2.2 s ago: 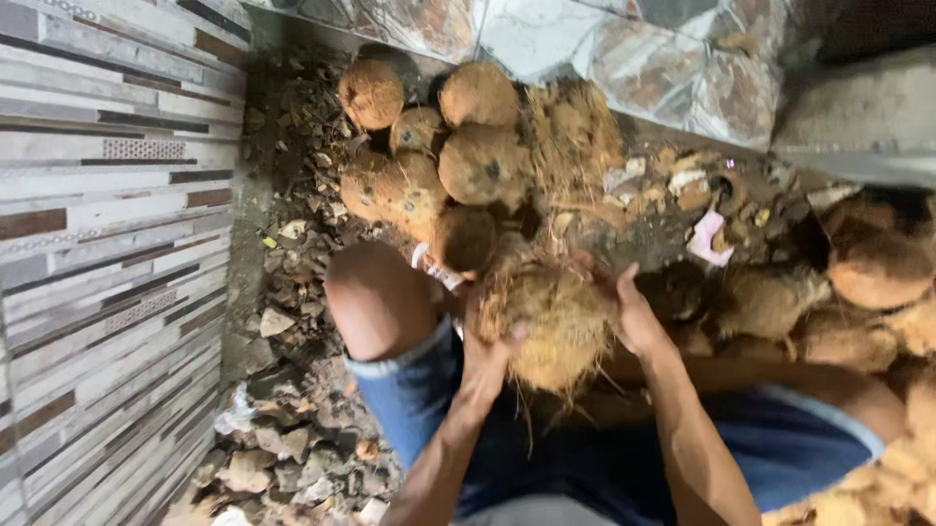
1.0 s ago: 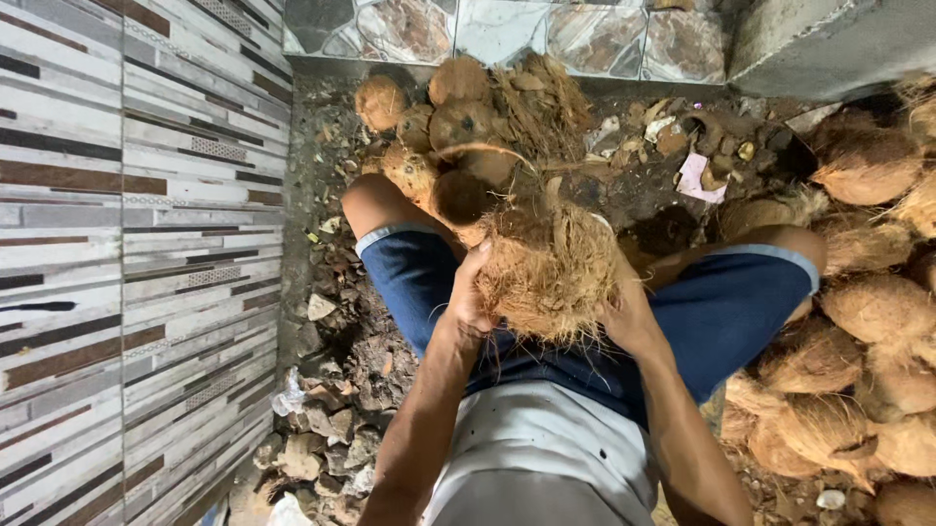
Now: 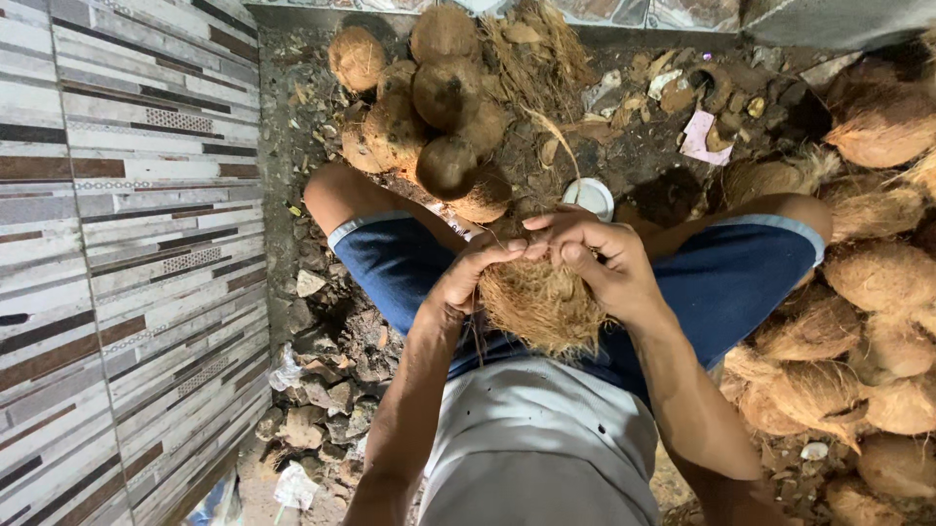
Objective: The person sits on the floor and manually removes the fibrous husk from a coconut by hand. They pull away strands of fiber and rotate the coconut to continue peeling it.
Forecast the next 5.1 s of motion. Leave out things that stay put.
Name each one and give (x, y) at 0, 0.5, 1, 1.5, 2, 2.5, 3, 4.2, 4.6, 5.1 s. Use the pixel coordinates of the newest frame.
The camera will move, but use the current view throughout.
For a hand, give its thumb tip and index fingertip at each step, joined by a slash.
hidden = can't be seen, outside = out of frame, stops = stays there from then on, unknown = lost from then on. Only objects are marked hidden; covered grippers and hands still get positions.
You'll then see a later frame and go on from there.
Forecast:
fibrous brown coconut: (541, 292) (547, 296) (533, 298) (540, 303) (542, 294) (536, 273) (508, 238) (529, 241) (530, 243) (544, 246)
bunch of husk fibers: hidden hidden hidden hidden hidden hidden hidden (597, 273) (614, 255) (635, 251)
left hand: (526, 250)/(529, 233) (522, 257)/(527, 244) (501, 250)/(509, 243) (513, 258)/(524, 255) (508, 254)/(514, 248) (503, 252)/(525, 234) (477, 238)/(509, 219) (476, 216)/(486, 206) (480, 228)/(473, 219) (497, 222)/(508, 215)
right hand: (553, 252)/(544, 272) (586, 212)/(566, 245) (587, 332)/(536, 244) (580, 226)/(567, 268) (637, 209)/(600, 226) (678, 183)/(660, 223) (587, 244)/(582, 205) (574, 269)/(562, 250) (592, 247)/(586, 249) (623, 224)/(603, 239)

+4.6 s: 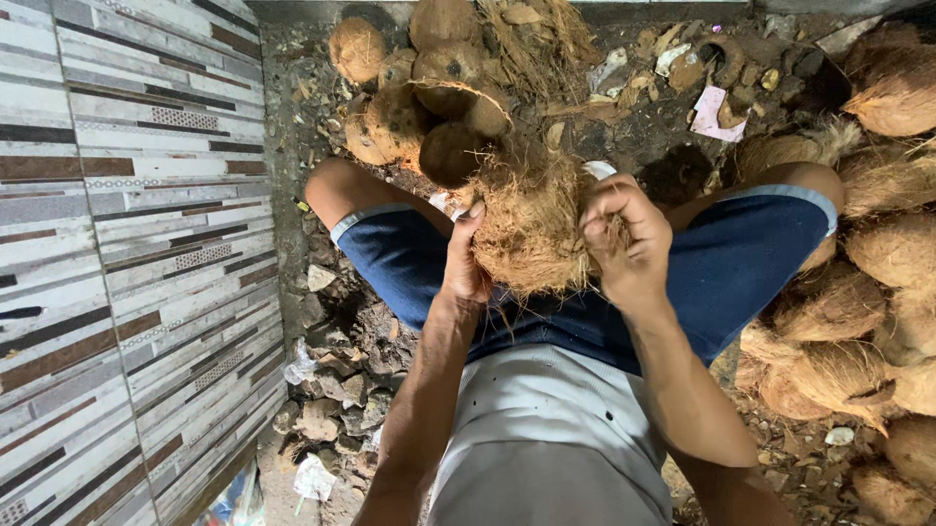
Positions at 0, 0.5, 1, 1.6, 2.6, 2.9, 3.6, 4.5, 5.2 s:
fibrous brown coconut: (532, 228) (546, 229) (539, 225) (540, 232) (544, 227) (547, 226) (582, 195) (572, 222) (558, 231)
bunch of husk fibers: (616, 234) (637, 228) (621, 243) (617, 267) (642, 257) (635, 261) (610, 264) (644, 227) (610, 224)
left hand: (482, 216)/(477, 208) (498, 208)/(511, 202) (486, 209)/(498, 200) (479, 201)/(512, 200) (486, 216)/(508, 203) (488, 206)/(514, 198) (595, 247)/(516, 172) (553, 259)/(520, 210) (543, 242)/(519, 199)
right hand: (592, 225)/(587, 229) (623, 200)/(603, 218) (588, 233)/(573, 228) (602, 268)/(569, 252) (657, 213)/(614, 251) (632, 228)/(592, 248) (609, 233)/(592, 238) (634, 199)/(610, 230) (604, 246)/(585, 183)

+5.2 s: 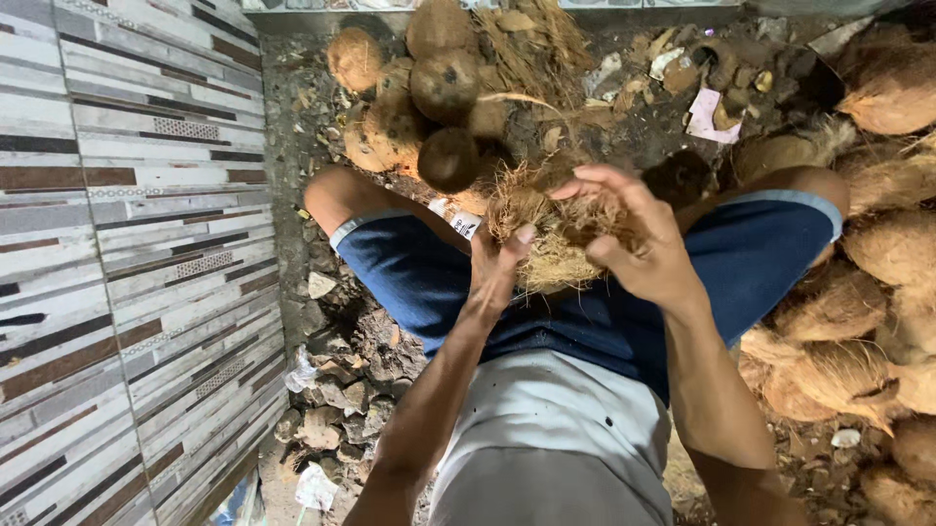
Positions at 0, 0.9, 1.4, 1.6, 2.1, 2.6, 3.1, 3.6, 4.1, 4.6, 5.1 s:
fibrous brown coconut: (553, 228) (552, 217) (552, 212) (554, 208) (541, 197) (531, 197) (536, 192) (541, 216) (540, 209) (537, 203) (543, 188)
bunch of husk fibers: (603, 218) (665, 183) (716, 178) (727, 157) (661, 139) (658, 148) (700, 152) (682, 168) (726, 144) (687, 144) (758, 141)
left hand: (540, 240)/(515, 199) (524, 227)/(480, 207) (523, 201)/(491, 193) (516, 193)/(492, 188) (499, 213)/(479, 201) (545, 211)/(483, 169) (530, 215)/(481, 164) (507, 205)/(487, 179) (496, 196)/(492, 188) (491, 198)/(497, 183) (513, 218)/(500, 172)
right hand: (597, 240)/(578, 179) (669, 186)/(645, 176) (705, 152)/(676, 184) (718, 137)/(700, 163) (636, 161)/(600, 177) (682, 151)/(633, 206) (722, 147)/(683, 205) (686, 182)/(621, 222) (718, 158)/(684, 186) (683, 162)/(620, 188) (730, 170)/(681, 199)

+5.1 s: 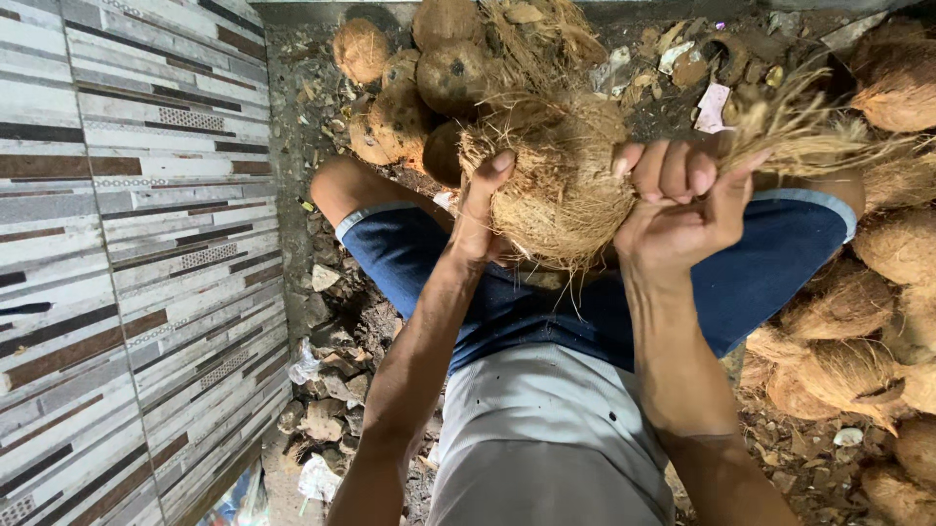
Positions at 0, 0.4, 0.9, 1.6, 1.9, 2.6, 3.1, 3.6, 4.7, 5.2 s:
fibrous brown coconut: (553, 184) (571, 185) (549, 196) (543, 199) (532, 189) (460, 208) (473, 197) (492, 159) (498, 193) (522, 167)
bunch of husk fibers: (775, 139) (832, 116) (707, 110) (713, 96) (777, 152) (592, 144) (575, 152) (552, 60) outside outside
left hand: (521, 213)/(509, 167) (504, 180)/(547, 151) (481, 165)/(512, 156) (467, 179)/(509, 170) (463, 187)/(507, 173) (389, 220)/(420, 197) (437, 190)/(432, 170) (462, 147)/(455, 137) (483, 196)/(470, 193) (507, 163)/(480, 137)
right hand: (745, 168)/(694, 197) (762, 158)/(747, 193) (693, 139)/(643, 159) (709, 142)/(657, 153) (736, 180)/(683, 188) (608, 178)/(598, 191) (602, 177)/(583, 157) (562, 81)/(565, 73) (503, 61)/outside (614, 139)/(587, 137)

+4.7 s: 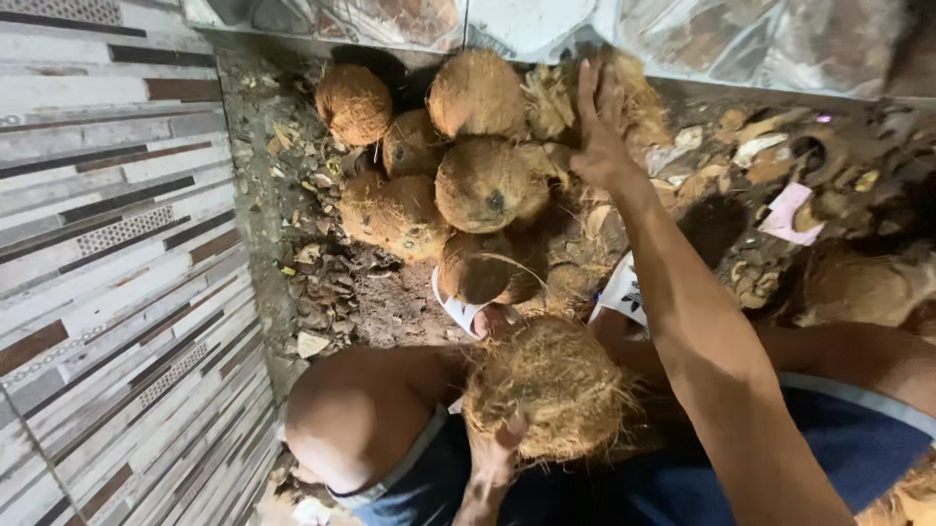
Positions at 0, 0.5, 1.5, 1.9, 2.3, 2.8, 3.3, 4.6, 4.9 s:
fibrous brown coconut: (544, 389) (584, 388) (637, 458) outside outside outside outside outside outside
bunch of husk fibers: (614, 102) (634, 204) hidden hidden hidden hidden hidden hidden hidden
left hand: (529, 411)/(504, 363) (585, 461)/(535, 354) (551, 450)/(555, 389) (550, 428)/(558, 375) (557, 448)/(558, 391) (559, 444)/(556, 386) (571, 456)/(545, 382) (568, 458)/(558, 388) (564, 446)/(549, 377)
right hand: (550, 161)/(588, 70) (707, 372)/(656, 309) outside/(724, 464) outside outside outside outside outside outside

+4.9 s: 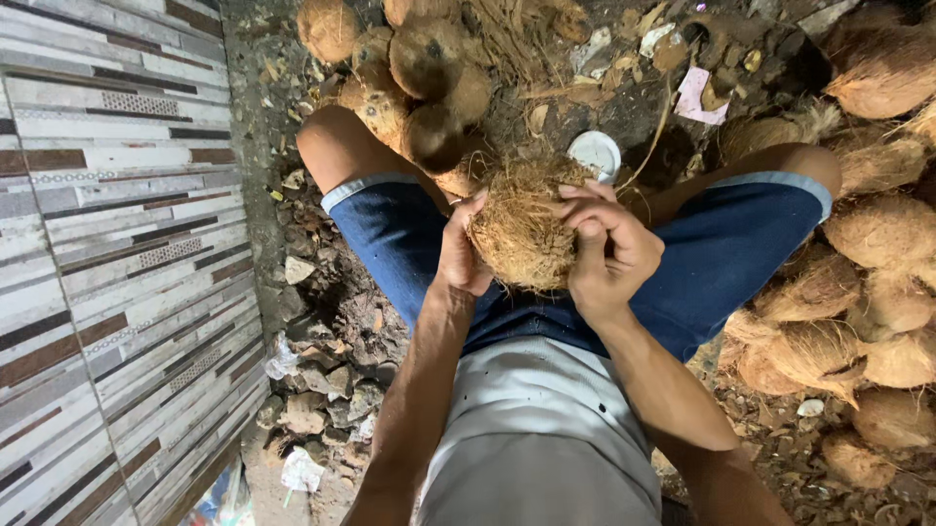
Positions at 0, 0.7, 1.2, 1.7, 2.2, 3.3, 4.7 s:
fibrous brown coconut: (529, 225) (528, 225) (534, 224) (527, 226) (548, 211) (551, 205) (554, 213)
bunch of husk fibers: hidden hidden (607, 204) (612, 232) (624, 230) (628, 229) (681, 190)
left hand: (495, 205)/(488, 185) (485, 196)/(497, 185) (486, 193)/(496, 182) (480, 191)/(496, 188) (505, 177)/(507, 169) (562, 224)/(483, 167) (544, 232)/(506, 175)
right hand: (589, 227)/(567, 231) (563, 228)/(551, 215) (614, 199)/(586, 211) (566, 216)/(567, 215) (583, 211)/(586, 209) (623, 219)/(591, 226) (680, 215)/(645, 246)

